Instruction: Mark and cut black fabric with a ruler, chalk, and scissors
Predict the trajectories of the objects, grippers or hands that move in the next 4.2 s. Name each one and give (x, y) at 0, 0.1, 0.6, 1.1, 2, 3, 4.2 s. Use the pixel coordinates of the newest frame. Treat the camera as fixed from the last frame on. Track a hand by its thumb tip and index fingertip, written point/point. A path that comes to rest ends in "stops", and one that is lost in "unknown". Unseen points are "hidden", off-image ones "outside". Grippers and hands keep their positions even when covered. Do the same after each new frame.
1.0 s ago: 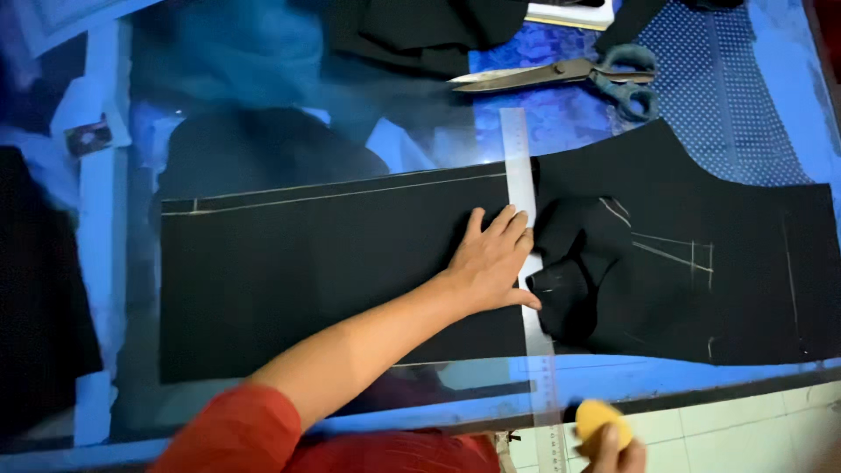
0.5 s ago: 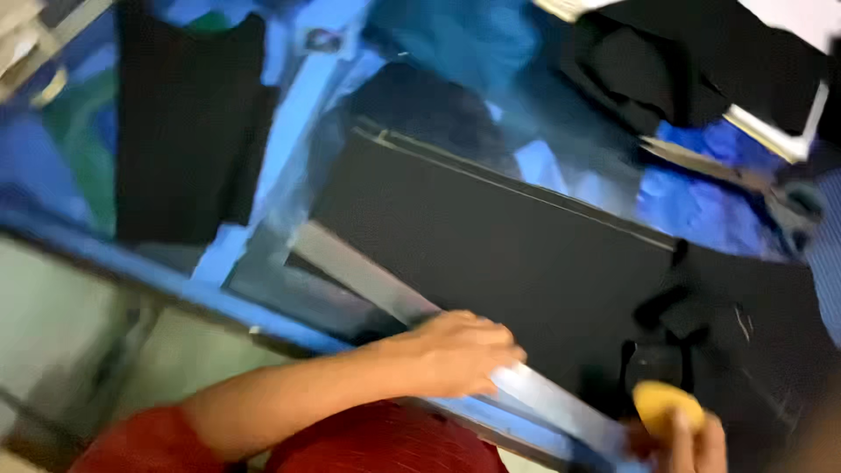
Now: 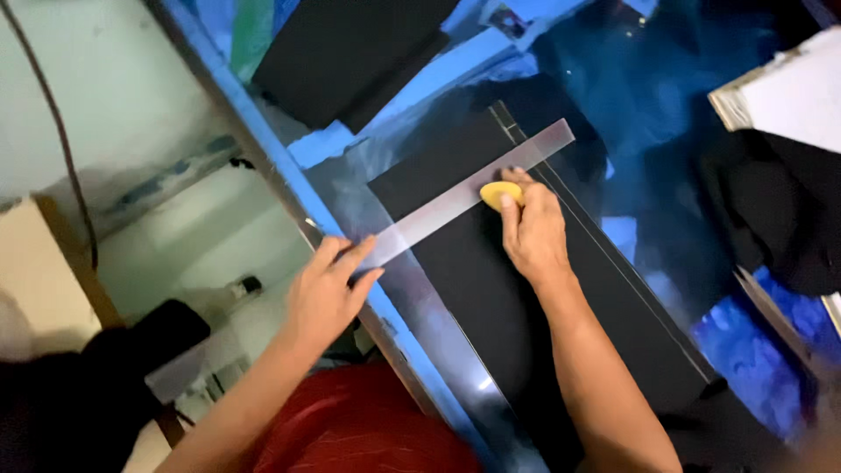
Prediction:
long clear ruler: (361, 259) (364, 255) (362, 245) stops
yellow tailor's chalk: (501, 194) (504, 188) (498, 180) (498, 180) (496, 150) (531, 127) (463, 142)
chalk-marked black trouser fabric: (559, 309) (559, 309) (559, 309) (559, 309) (535, 292) (543, 297) (537, 290)
left hand: (376, 273)/(372, 243) (376, 266)/(370, 240) (368, 258)/(363, 236) (371, 256)/(364, 233) (475, 234)/(448, 202) (463, 215)/(451, 199) (453, 218)/(448, 193)
right hand: (503, 196)/(510, 188) (507, 188)/(516, 184) (499, 179)/(504, 177) (498, 177)/(505, 175) (479, 105)/(487, 118) (511, 83)/(518, 95) (472, 145)/(458, 135)

